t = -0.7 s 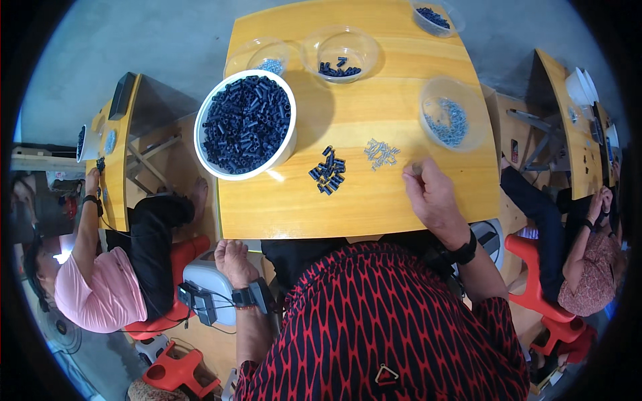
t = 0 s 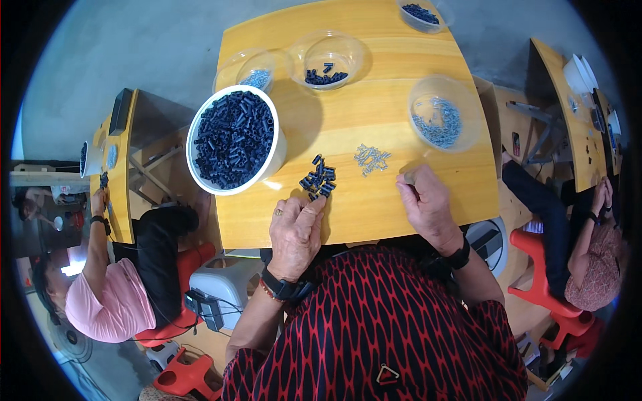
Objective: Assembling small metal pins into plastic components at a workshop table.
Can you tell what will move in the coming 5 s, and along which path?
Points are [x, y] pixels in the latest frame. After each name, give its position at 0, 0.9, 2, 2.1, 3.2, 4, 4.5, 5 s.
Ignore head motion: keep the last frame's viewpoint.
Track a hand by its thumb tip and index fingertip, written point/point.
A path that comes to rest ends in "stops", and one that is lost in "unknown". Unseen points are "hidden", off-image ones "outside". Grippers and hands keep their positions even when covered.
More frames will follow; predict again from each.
small black plastic sleeve: [318, 196] [311, 214] [326, 216] [326, 215] [286, 215] [321, 202] [318, 201] [315, 202]
narrow black plastic insert: [304, 197] [304, 197] [304, 197] [304, 197] hidden [323, 194] [320, 193] [313, 196]
left hand: [314, 215]/[322, 202] [307, 217]/[304, 214] [321, 216]/[320, 218] [320, 216]/[319, 218] [280, 216]/[283, 216] [313, 200]/[319, 203] [308, 199]/[318, 204] [306, 201]/[313, 206]
right hand: [402, 184]/[407, 183] [395, 194]/[396, 190] [334, 214]/[335, 202] [335, 216]/[336, 205] [312, 213]/[312, 209] [329, 188]/[323, 184] [327, 189]/[321, 185] [320, 192]/[318, 189]

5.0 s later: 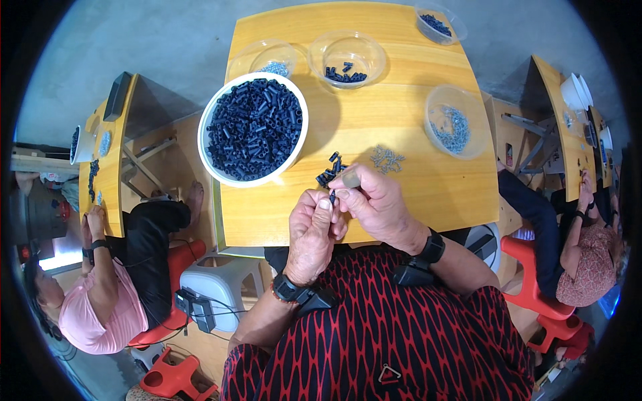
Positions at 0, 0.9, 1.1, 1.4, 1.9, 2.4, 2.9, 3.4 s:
left hand: [325, 198]/[330, 204] [325, 196]/[329, 203] [324, 197]/[330, 202] [325, 204]/[330, 206] [329, 213]/[333, 214] [241, 218]/[239, 220] [226, 237]/[229, 238] [233, 236]/[224, 235]
right hand: [339, 190]/[335, 187] [342, 198]/[337, 185] [336, 210]/[338, 188] [338, 216]/[346, 203] [340, 223]/[349, 215] [382, 192]/[385, 184] [387, 186]/[384, 181] [386, 185]/[387, 183]

